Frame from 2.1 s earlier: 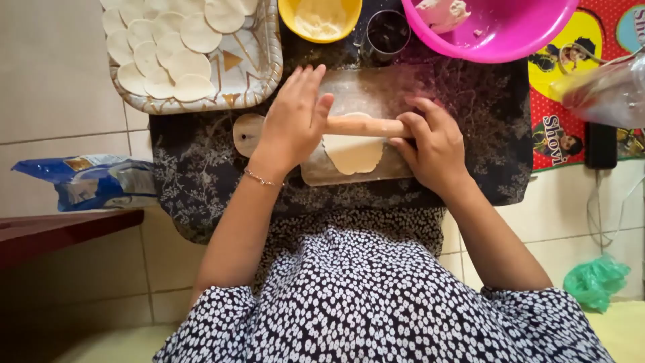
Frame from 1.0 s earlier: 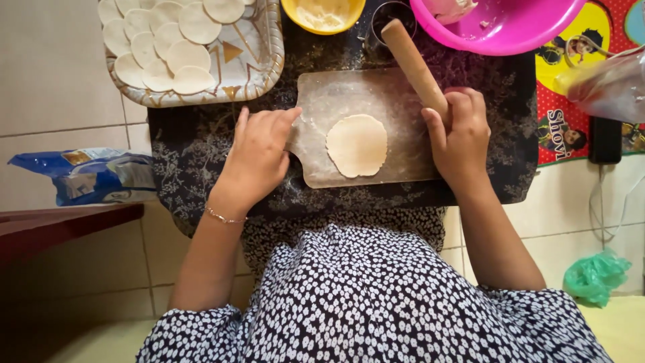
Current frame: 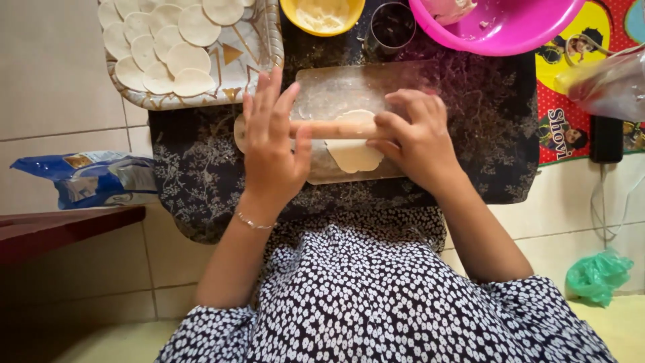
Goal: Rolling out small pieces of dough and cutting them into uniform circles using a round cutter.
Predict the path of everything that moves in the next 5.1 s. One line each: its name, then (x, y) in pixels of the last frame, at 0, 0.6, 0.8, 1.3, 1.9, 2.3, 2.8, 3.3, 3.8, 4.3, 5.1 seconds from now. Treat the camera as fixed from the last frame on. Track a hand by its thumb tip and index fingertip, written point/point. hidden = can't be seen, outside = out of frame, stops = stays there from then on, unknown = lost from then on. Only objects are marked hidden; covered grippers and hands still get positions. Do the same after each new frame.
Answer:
wooden rolling pin: (341, 130) (354, 116) (354, 121) (355, 111) (356, 126) (358, 109) (353, 119) (355, 123) (356, 108) (361, 137) (416, 78)
left hand: (310, 120)/(301, 83) (323, 79)/(299, 22) (319, 94)/(298, 39) (320, 66)/(291, 13) (319, 100)/(298, 48) (328, 69)/(295, 16) (321, 102)/(300, 42) (324, 105)/(299, 42) (320, 75)/(281, 14) (328, 133)/(305, 81) (371, 109)/(370, 103)
right hand: (369, 140)/(382, 117) (383, 98)/(403, 61) (380, 116)/(401, 76) (389, 86)/(413, 55) (382, 121)/(407, 81) (388, 85)/(419, 52) (380, 111)/(408, 69) (382, 115)/(410, 76) (388, 77)/(421, 52) (382, 143)/(407, 103) (439, 115)/(450, 103)

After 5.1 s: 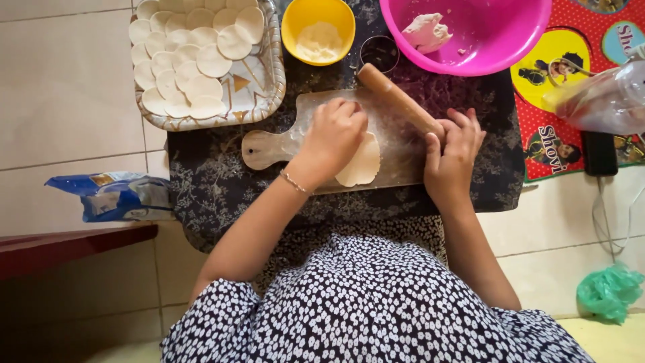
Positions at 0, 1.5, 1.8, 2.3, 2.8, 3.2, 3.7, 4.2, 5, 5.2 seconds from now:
wooden rolling pin: (402, 103) (345, 134) (346, 142) (348, 150) (347, 148) (347, 145) (348, 147) (347, 151) (345, 115) (348, 112)
flattened piece of dough: (359, 158) (343, 126) stops
left hand: (363, 131)/(362, 125) (314, 114)/(287, 76) (317, 130)/(298, 93) (322, 146)/(302, 108) (323, 142)/(300, 105) (323, 135)/(301, 97) (324, 142)/(307, 105) (321, 149)/(312, 115) (315, 63)/(294, 30) (326, 62)/(296, 24)
right hand: (424, 135)/(434, 124) (371, 115)/(381, 86) (370, 138)/(379, 103) (373, 146)/(379, 114) (371, 145)/(380, 111) (366, 143)/(378, 106) (364, 147)/(377, 112) (376, 136)/(383, 108) (362, 45)/(357, 26) (372, 35)/(361, 7)

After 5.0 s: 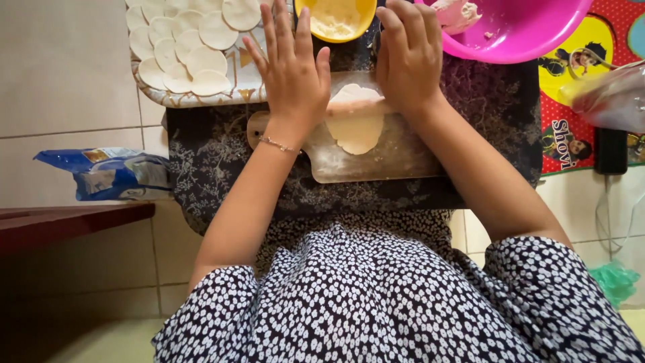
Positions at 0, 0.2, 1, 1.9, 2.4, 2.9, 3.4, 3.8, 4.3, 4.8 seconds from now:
wooden rolling pin: (357, 107) (361, 103) (354, 111) (351, 127) (351, 119) (352, 128) (350, 148) (349, 160) (350, 182) (428, 138)
left hand: (326, 47)/(305, 8) (338, 46)/(307, 1) (328, 57)/(293, 13) (347, 92)/(309, 43) (344, 71)/(303, 26) (346, 95)/(315, 47) (344, 131)/(319, 84) (343, 157)/(322, 114) (351, 95)/(346, 78) (354, 105)/(343, 85)
right hand: (382, 30)/(378, 7) (394, 18)/outside (373, 46)/(379, 24) (360, 76)/(380, 28) (367, 55)/(382, 12) (365, 78)/(382, 34) (366, 118)/(380, 75) (361, 149)/(375, 107) (374, 181)/(377, 161) (450, 161)/(461, 138)

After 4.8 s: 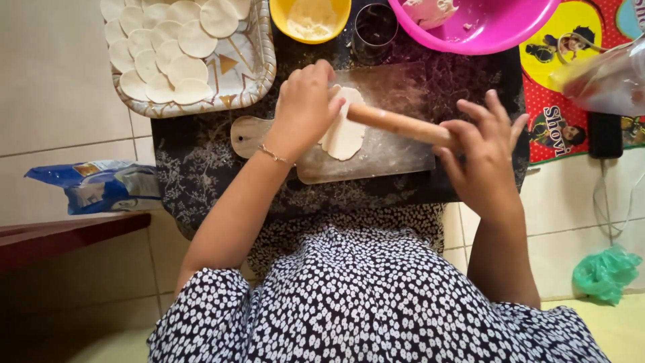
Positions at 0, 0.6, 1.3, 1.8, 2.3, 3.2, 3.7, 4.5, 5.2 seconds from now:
wooden rolling pin: (403, 125) (413, 109) (409, 90) (408, 80) (408, 80) (408, 80) (408, 80) (408, 80) (428, 57)
flattened piece of dough: (343, 124) (341, 123) (338, 125) (339, 120) (336, 121) (338, 122) (336, 120) (363, 118) (373, 123)
left hand: (340, 99)/(327, 80) (326, 102)/(322, 102) (331, 101)/(331, 97) (324, 114)/(323, 98) (316, 123)/(315, 118) (319, 130)/(312, 110) (316, 128)/(311, 109) (306, 108)/(301, 95) (366, 159)/(358, 119)
right hand: (436, 150)/(445, 127) (442, 139)/(450, 120) (432, 117)/(445, 104) (356, 104)/(362, 88) (352, 113)/(361, 91) (355, 124)/(367, 120) (350, 122)/(362, 118) (372, 137)/(379, 137) (429, 69)/(430, 47)

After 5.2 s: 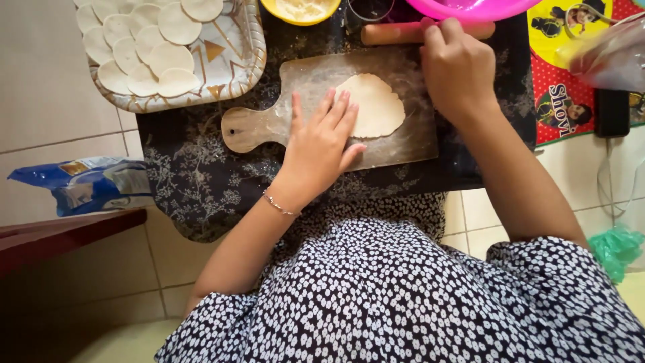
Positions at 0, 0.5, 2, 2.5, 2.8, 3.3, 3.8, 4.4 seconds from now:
wooden rolling pin: (427, 31) (428, 39) (366, 115) (364, 118) (364, 114) (370, 135) (365, 112) (362, 115)
left hand: (363, 145)/(353, 102) (375, 136)/(357, 95) (337, 95)/(315, 48) (331, 104)/(310, 54) (334, 94)/(306, 47) (336, 134)/(325, 90) (320, 81)/(300, 43) (336, 71)/(298, 28)
right hand: (428, 44)/(429, 20) (425, 38)/(429, 25) (410, 89)/(424, 54) (407, 97)/(424, 60) (408, 90)/(425, 56) (425, 120)/(439, 78) (420, 77)/(430, 54) (414, 70)/(434, 44)

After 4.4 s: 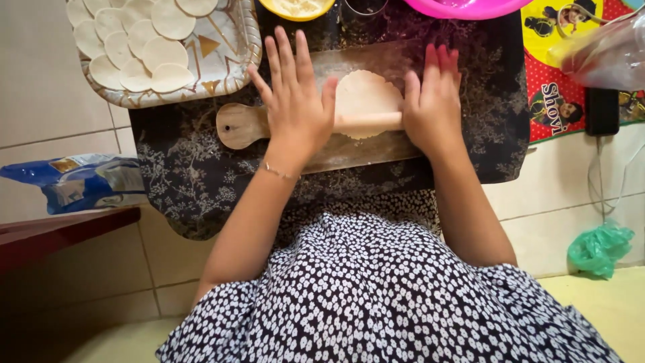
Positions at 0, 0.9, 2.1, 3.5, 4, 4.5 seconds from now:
wooden rolling pin: (361, 122) (361, 134) (359, 93) (359, 91) (359, 91) (361, 100)
left hand: (334, 77)/(297, 34) (337, 108)/(303, 60) (329, 18)/outside (313, 31)/(312, 45) (326, 36)/(312, 22) (331, 60)/(296, 12)
right hand: (412, 76)/(432, 51) (406, 105)/(428, 72) (404, 52)/(432, 24) (402, 55)/(428, 29) (406, 52)/(431, 29) (406, 68)/(429, 45)

